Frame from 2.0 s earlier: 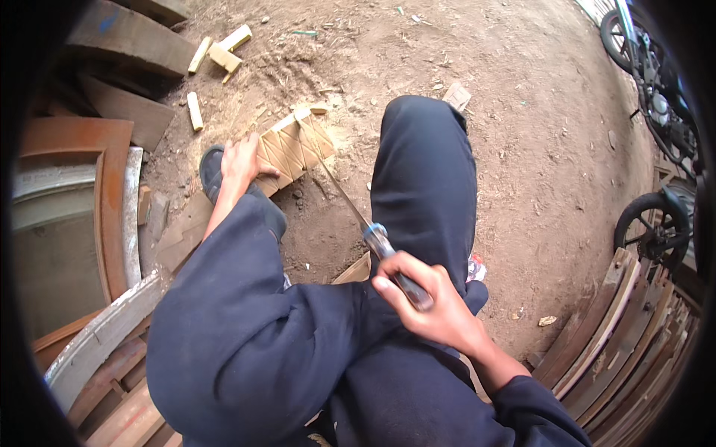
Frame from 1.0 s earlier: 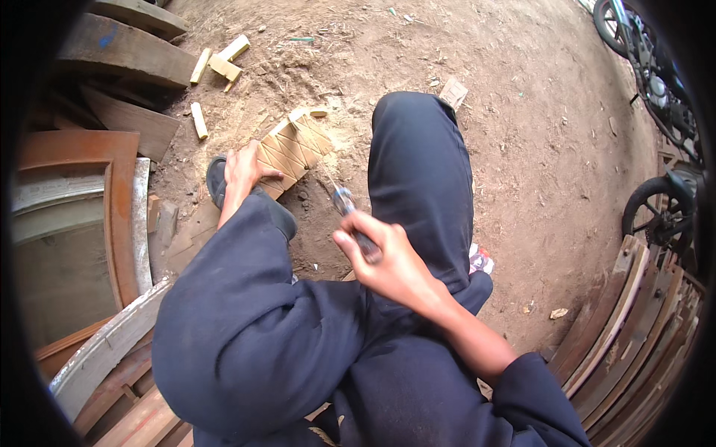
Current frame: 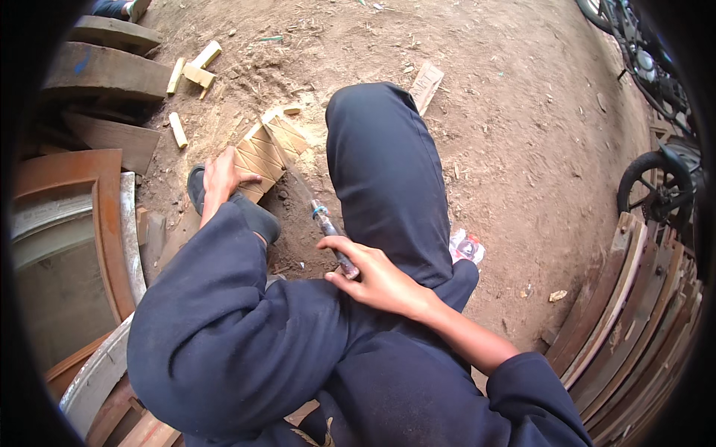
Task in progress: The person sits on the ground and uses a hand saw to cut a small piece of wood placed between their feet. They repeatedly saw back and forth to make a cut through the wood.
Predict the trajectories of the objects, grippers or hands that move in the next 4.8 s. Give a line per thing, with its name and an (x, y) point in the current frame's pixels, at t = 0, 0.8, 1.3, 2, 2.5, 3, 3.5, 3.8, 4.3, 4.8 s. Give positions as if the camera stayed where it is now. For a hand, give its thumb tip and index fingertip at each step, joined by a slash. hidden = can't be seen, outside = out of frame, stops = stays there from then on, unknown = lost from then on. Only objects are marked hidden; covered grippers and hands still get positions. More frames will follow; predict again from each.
hand saw with long worn handle: (315, 206) (309, 194) (298, 174) (308, 184) stops
right hand: (330, 274)/(326, 245) (304, 243)/(322, 244) (290, 226)/(304, 220) (452, 227)/(460, 225) (457, 224)/(466, 225) (477, 318)/(469, 300) (464, 275)/(458, 275) (460, 280)/(453, 278) (454, 277)/(456, 262) (451, 277)/(454, 267)

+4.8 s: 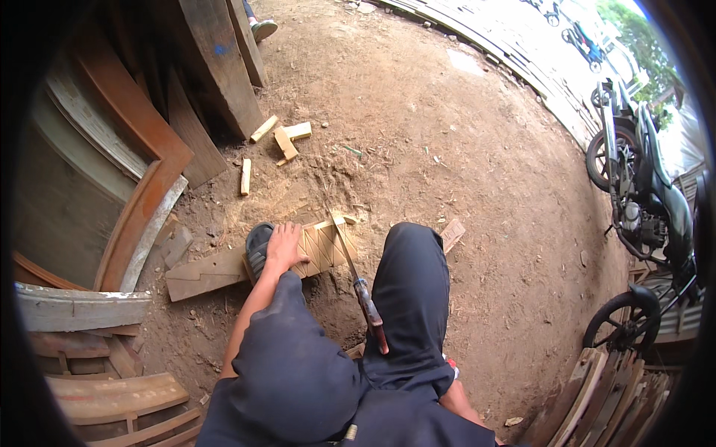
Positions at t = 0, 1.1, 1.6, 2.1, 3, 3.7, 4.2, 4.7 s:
right hand: (432, 384)/(434, 377) (437, 382)/(433, 378) (437, 372)/(434, 364) (435, 377)/(432, 369) (442, 361)/(445, 350) (439, 366)/(441, 354) (443, 361)/(445, 353) (443, 361)/(447, 347)

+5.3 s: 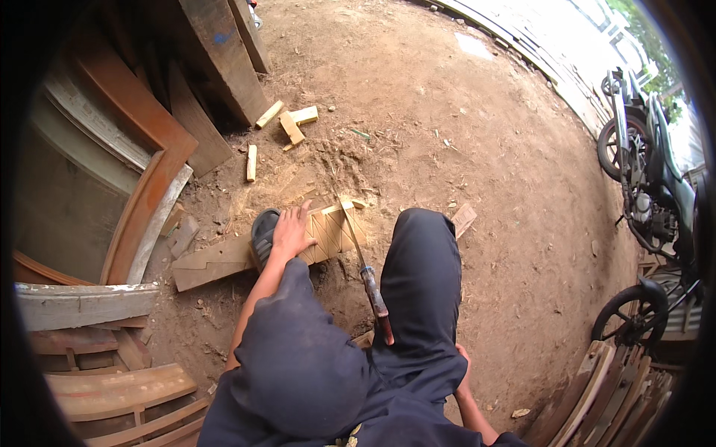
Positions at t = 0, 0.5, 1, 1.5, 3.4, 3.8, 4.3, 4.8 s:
hand saw with long worn handle: (366, 269) (366, 269) (366, 269) (366, 269) (407, 313) (406, 305) (399, 288) (383, 270)
left hand: (315, 244)/(306, 200) (315, 242)/(306, 201) (315, 241)/(306, 201) (313, 241)/(307, 202) (315, 272)/(315, 213) stops
right hand: (447, 356)/(448, 347) (446, 360)/(445, 354) (451, 355)/(451, 358) (455, 366)/(455, 362) (412, 354)/(422, 362) (412, 342)/(419, 351) (410, 327)/(417, 336) (390, 307)/(400, 316)

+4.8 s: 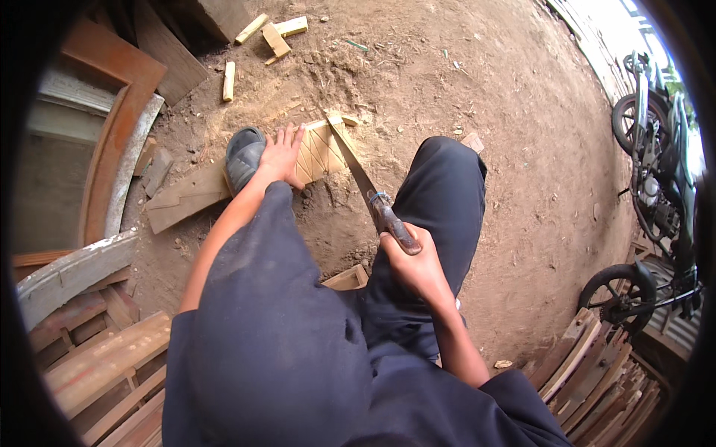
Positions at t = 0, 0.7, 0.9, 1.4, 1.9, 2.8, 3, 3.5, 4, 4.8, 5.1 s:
hand saw with long worn handle: (376, 200) (378, 221) (365, 210) (388, 240) (395, 259) (397, 248) (374, 211) (379, 230) (399, 256) (385, 231) (374, 219)
right hand: (383, 248)/(394, 258) (376, 269)/(393, 269) (365, 255)/(379, 264) (392, 277)/(402, 289) (405, 304)/(414, 313) (402, 286)/(414, 296) (385, 265)/(397, 274) (388, 275)/(399, 285) (402, 299)/(406, 303) (389, 270)/(398, 280) (379, 265)/(389, 276)

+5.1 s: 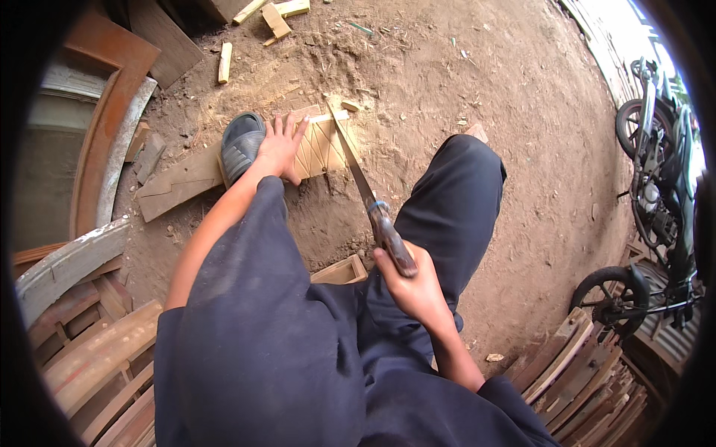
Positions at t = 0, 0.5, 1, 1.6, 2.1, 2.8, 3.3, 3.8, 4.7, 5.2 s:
hand saw with long worn handle: (374, 207) (376, 213) (368, 228) (374, 209) (381, 204) (387, 212) (375, 187) (383, 219) (394, 239) (380, 215)
right hand: (379, 259)/(389, 271) (382, 261)/(393, 272) (368, 272)/(381, 284) (374, 256)/(387, 271) (389, 257)/(397, 272) (391, 261)/(403, 274) (381, 239)/(391, 255) (385, 270)/(394, 279) (396, 287)/(406, 298) (386, 271)/(396, 282)

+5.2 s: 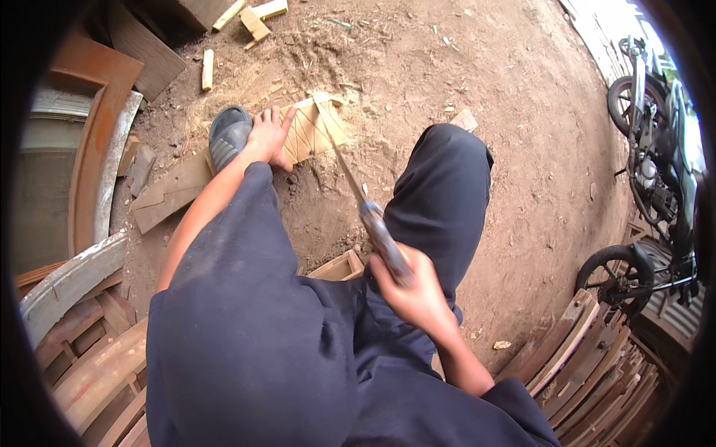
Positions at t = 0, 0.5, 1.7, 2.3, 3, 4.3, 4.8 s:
hand saw with long worn handle: (367, 208) (353, 192) (353, 170) (360, 186) (341, 149) (374, 214) (380, 209)
right hand: (377, 264)/(388, 274) (348, 251)/(364, 231) (345, 211)/(374, 233) (343, 228)/(375, 251) (336, 189)/(363, 214) (369, 267)/(393, 279) (384, 252)/(386, 242)

